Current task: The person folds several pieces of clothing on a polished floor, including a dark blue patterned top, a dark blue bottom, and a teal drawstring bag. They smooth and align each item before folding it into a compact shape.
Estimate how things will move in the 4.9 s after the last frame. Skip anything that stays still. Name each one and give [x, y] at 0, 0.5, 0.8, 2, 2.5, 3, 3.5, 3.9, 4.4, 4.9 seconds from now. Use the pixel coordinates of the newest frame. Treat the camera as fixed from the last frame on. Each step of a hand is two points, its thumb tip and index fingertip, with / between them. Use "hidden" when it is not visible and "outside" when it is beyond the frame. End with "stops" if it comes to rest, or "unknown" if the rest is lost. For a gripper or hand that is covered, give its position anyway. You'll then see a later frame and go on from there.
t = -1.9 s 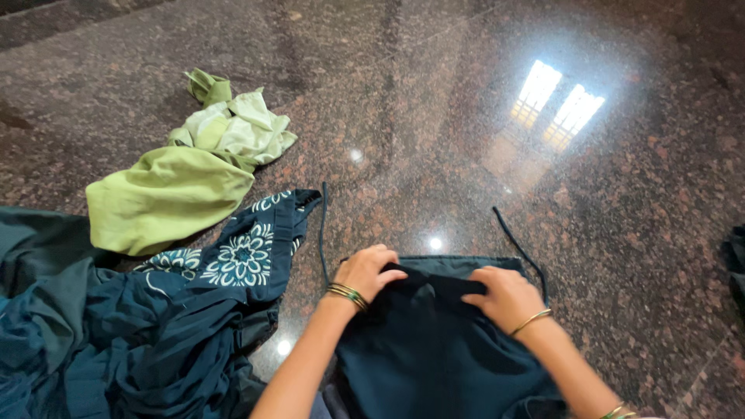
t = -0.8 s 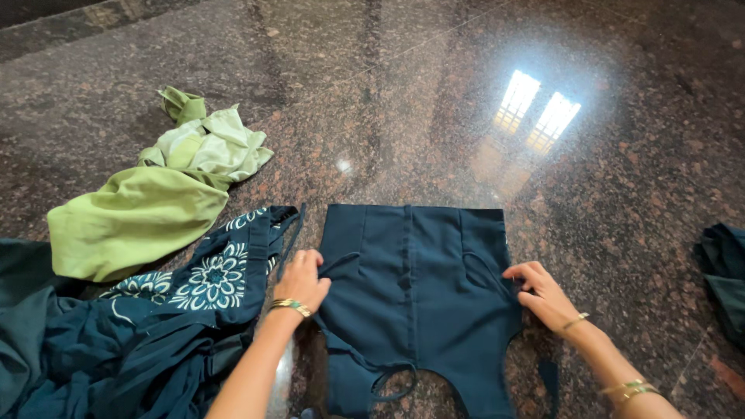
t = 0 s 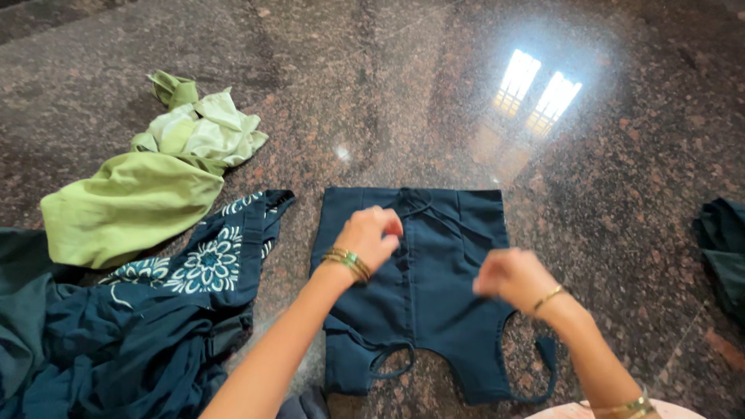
dark blue patterned sleeveless top: [413, 285] [408, 282] [415, 285] [435, 283] [409, 255] [432, 282] [422, 288] [423, 283] [417, 291] [434, 295]
left hand: [401, 239]/[398, 231] [403, 373]/[388, 367] [396, 329]/[387, 336] [398, 347]/[400, 300] [415, 329]/[396, 314] [355, 355]/[358, 344] [335, 280]/[327, 276] [331, 273]/[316, 269] [326, 284]/[307, 288] [418, 251]/[407, 257]
right hand: [476, 287]/[482, 282] [541, 367]/[549, 361] [522, 399]/[530, 380] [518, 310]/[521, 304] [516, 296]/[533, 287] [568, 311]/[558, 293] [483, 251]/[502, 251] [481, 226]/[500, 224] [413, 293]/[415, 254] [391, 289]/[391, 273]

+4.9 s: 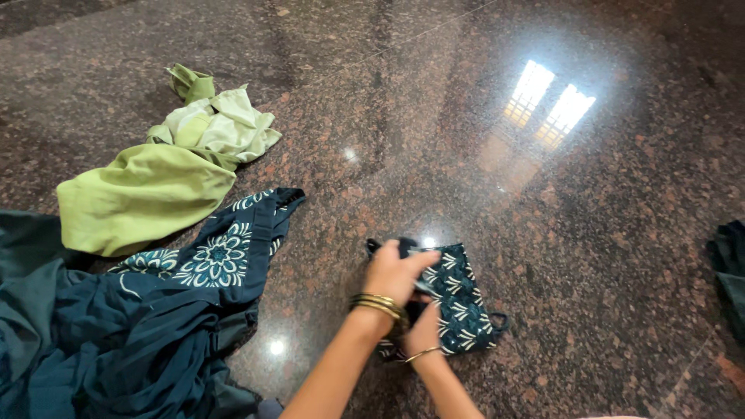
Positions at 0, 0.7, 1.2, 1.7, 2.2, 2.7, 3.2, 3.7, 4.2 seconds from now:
dark blue patterned sleeveless top: [442, 300] [438, 301] [453, 298] [411, 276] [396, 281] [451, 261] [450, 274] outside outside
left hand: [431, 255]/[419, 260] [435, 329]/[432, 280] [451, 329]/[445, 286] [365, 287]/[378, 288] [349, 284]/[366, 287] [454, 316]/[467, 279] [435, 329]/[431, 277] [682, 304]/[719, 254] [617, 308]/[649, 271]
right hand: [399, 291]/[399, 275] [480, 315]/[500, 306] [483, 294]/[503, 280] [397, 337]/[401, 316] [360, 338]/[362, 296] [512, 302]/[471, 278] [457, 305]/[475, 288] outside outside

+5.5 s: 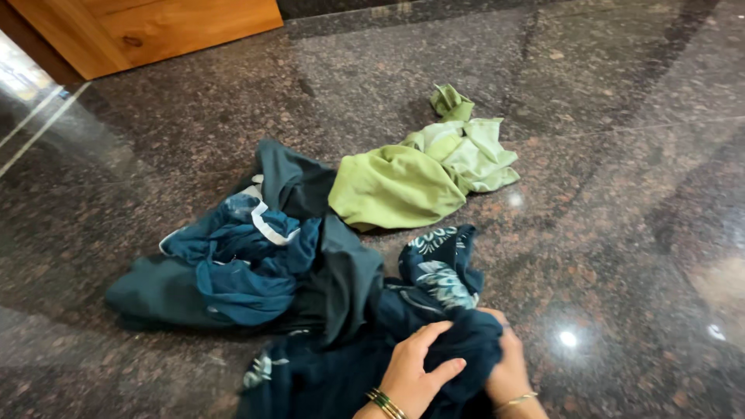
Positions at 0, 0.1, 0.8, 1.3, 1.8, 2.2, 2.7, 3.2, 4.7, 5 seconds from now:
dark blue garment with white flowers: [402, 332] [435, 336] [471, 344] [625, 414] stops
sheer teal scarf with silver trim: [247, 258] [247, 258] [310, 265] [418, 347] [476, 367] [552, 410] outside outside outside outside
left hand: [462, 365]/[448, 324] [470, 373]/[463, 323] [329, 260]/[328, 243] outside [487, 402]/[507, 361] outside outside/[573, 376] outside [547, 398]/[554, 408] outside
right hand: [471, 347]/[475, 317] [547, 345]/[522, 328] [488, 375]/[493, 336] [570, 396]/[545, 374] outside outside outside outside outside outside

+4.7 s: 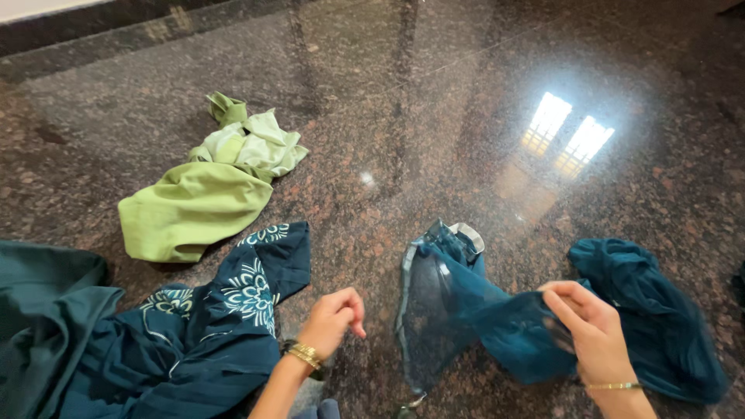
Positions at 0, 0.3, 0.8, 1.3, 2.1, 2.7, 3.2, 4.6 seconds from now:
sheer teal scarf with silver trim: [536, 332] [552, 316] [580, 299] [618, 314] [636, 346] [602, 357] [568, 352] [547, 310]
left hand: [355, 310]/[361, 315] [455, 330]/[447, 290] [432, 182]/[458, 171] [660, 251]/[631, 247] [619, 316]/[632, 271] [611, 256]/[602, 274] [626, 235]/[618, 242] [427, 123]/[425, 126]
right hand: [550, 298]/[543, 296] [455, 300]/[456, 295] [696, 259]/[688, 255] [589, 289]/[604, 251] [637, 294]/[605, 299] [626, 306]/[606, 317] [567, 381]/[552, 336] [664, 339]/[667, 332]

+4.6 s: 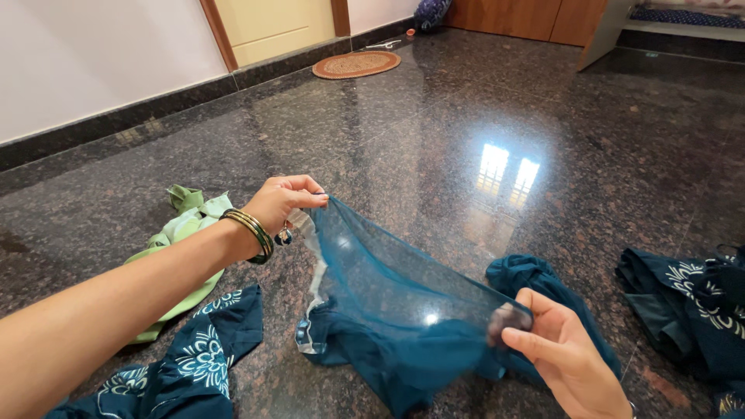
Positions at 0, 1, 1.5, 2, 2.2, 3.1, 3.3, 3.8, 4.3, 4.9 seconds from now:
sheer teal scarf with silver trim: [431, 326] [430, 329] [435, 355] [445, 362] [441, 365] [403, 342] [397, 335] [390, 341] [394, 346] [412, 369]
left hand: [323, 198]/[323, 201] [306, 187]/[305, 193] [365, 223]/[353, 223] [455, 317]/[452, 310] [451, 320]/[449, 321] [357, 237]/[351, 236] [344, 220]/[339, 218] [324, 207]/[319, 205] [343, 221]/[330, 223] [437, 320]/[417, 339]
right hand: [512, 331]/[516, 325] [513, 304]/[503, 310] [468, 321]/[472, 310] [460, 332]/[476, 312] [457, 339]/[464, 313] [467, 342]/[469, 335] [462, 354]/[470, 343] [482, 345]/[475, 335] [481, 312]/[473, 317] [459, 329]/[451, 329]

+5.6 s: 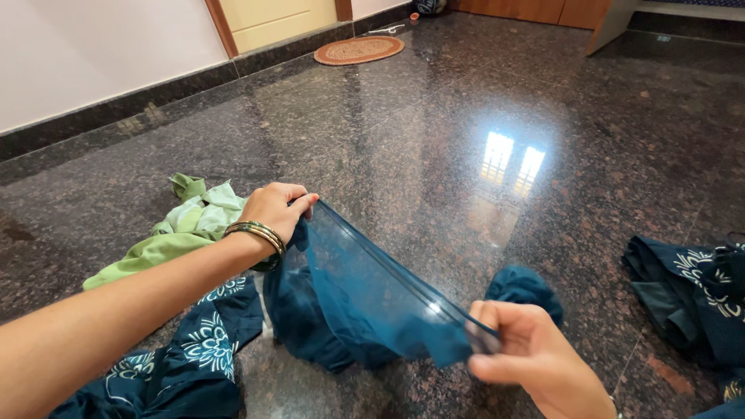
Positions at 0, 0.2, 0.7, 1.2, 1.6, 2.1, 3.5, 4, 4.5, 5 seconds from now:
sheer teal scarf with silver trim: [367, 308] [376, 320] [369, 263] [383, 275] [384, 300] [419, 261] [592, 194] [617, 160] [572, 204] [561, 238]
left hand: [313, 197]/[306, 213] [314, 197]/[306, 214] [284, 166]/[285, 180] [290, 163]/[279, 197] [353, 176]/[354, 189] [487, 97]/[472, 119] outside/[486, 26] outside outside/[512, 15] [715, 86]/[656, 117]
right hand: [466, 351]/[477, 347] [517, 359]/[503, 367] [497, 285]/[508, 278] [502, 286]/[490, 281] [467, 284]/[473, 276] [537, 201]/[538, 186] outside outside outside outside/[706, 126]

